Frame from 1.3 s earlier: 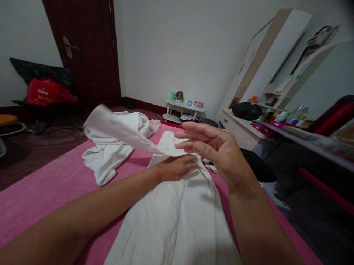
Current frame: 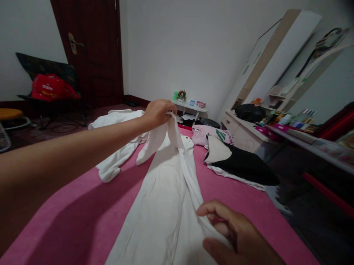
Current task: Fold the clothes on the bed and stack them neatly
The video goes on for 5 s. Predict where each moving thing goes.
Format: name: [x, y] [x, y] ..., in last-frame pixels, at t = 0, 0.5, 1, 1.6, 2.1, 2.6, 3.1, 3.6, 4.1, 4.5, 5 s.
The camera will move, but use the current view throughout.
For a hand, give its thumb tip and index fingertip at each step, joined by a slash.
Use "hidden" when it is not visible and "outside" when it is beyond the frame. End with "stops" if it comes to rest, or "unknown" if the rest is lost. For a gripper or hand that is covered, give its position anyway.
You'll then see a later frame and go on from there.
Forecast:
white long-sleeved shirt: [169, 197] [164, 193] [169, 182] [167, 196] [164, 216] [161, 204] [162, 194] [162, 195] [161, 197] [162, 195] [162, 198]
left hand: [169, 115]/[175, 114] [143, 140]/[145, 143] [170, 148]/[168, 142] [166, 144]/[169, 141] [176, 175]/[179, 172] [156, 205]/[161, 208] [122, 150]/[122, 150] [142, 156]/[139, 144] [130, 127]/[131, 130] [120, 121]/[118, 118] [111, 148]/[95, 159]
right hand: [203, 246]/[199, 221] [177, 191]/[176, 189] [189, 143]/[189, 139] [185, 144]/[188, 138] [185, 169]/[185, 160] [168, 173]/[171, 156] [162, 172]/[163, 159] [163, 172]/[163, 160] stops

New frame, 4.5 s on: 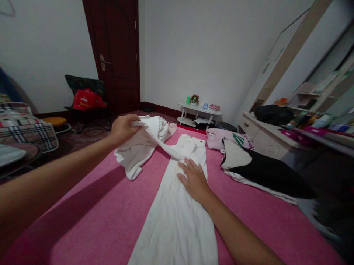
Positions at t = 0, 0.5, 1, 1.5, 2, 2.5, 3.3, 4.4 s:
white long-sleeved shirt: [179, 197] [179, 200] [179, 200] [179, 195] [182, 203] [181, 199] [178, 204] [183, 204]
left hand: [142, 127]/[140, 124] [135, 151]/[122, 159] [115, 174]/[123, 163] [136, 147]/[127, 146] [205, 213]/[201, 211] [189, 165]/[191, 160] [190, 168]/[191, 159] [187, 166]/[191, 160]
right hand: [180, 175]/[179, 164] [180, 175]/[178, 165] [180, 175]/[178, 164] [182, 164]/[190, 151] [193, 154]/[190, 152] [195, 157]/[193, 150] outside unknown

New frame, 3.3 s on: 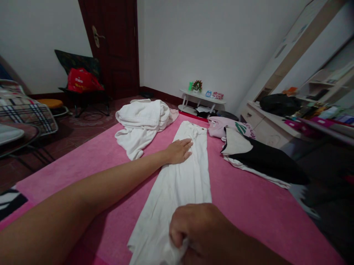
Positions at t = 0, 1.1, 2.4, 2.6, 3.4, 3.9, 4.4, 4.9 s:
white long-sleeved shirt: [180, 184] [183, 184] [184, 183] [184, 186] [187, 184] [182, 186] [186, 183] [191, 148]
left hand: [192, 153]/[193, 144] [189, 151]/[193, 145] [176, 204]/[170, 196] [164, 223]/[158, 226] outside [154, 176]/[174, 172] [177, 188]/[181, 192] [185, 143]/[177, 134]

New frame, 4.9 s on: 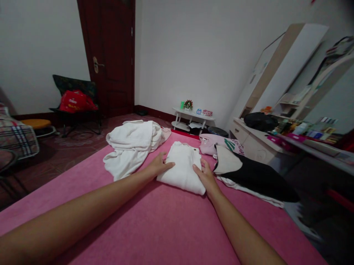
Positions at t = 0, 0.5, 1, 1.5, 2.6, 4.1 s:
white long-sleeved shirt: [183, 169] [180, 194] [180, 181] [178, 185] [179, 185] [182, 185]
left hand: [176, 165]/[169, 155] [171, 192]/[171, 181] [169, 163]/[174, 160] [188, 175]/[186, 164] [173, 157]/[169, 151] [168, 188]/[172, 182]
right hand: [194, 166]/[199, 160] [192, 194]/[193, 186] [196, 164]/[194, 154] [186, 160]/[183, 153] [188, 161]/[196, 157] [189, 168]/[195, 163]

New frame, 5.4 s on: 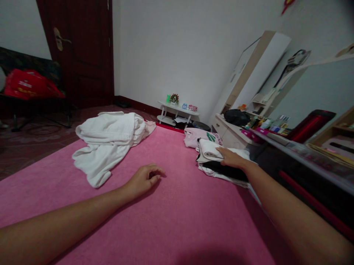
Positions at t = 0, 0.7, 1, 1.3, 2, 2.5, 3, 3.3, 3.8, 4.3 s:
left hand: [159, 178]/[165, 176] [164, 174]/[168, 173] [163, 175]/[167, 174] [164, 174]/[167, 173] [118, 140]/[119, 136] stops
right hand: [222, 161]/[216, 149] [174, 162]/[172, 153] [169, 165]/[167, 157] stops

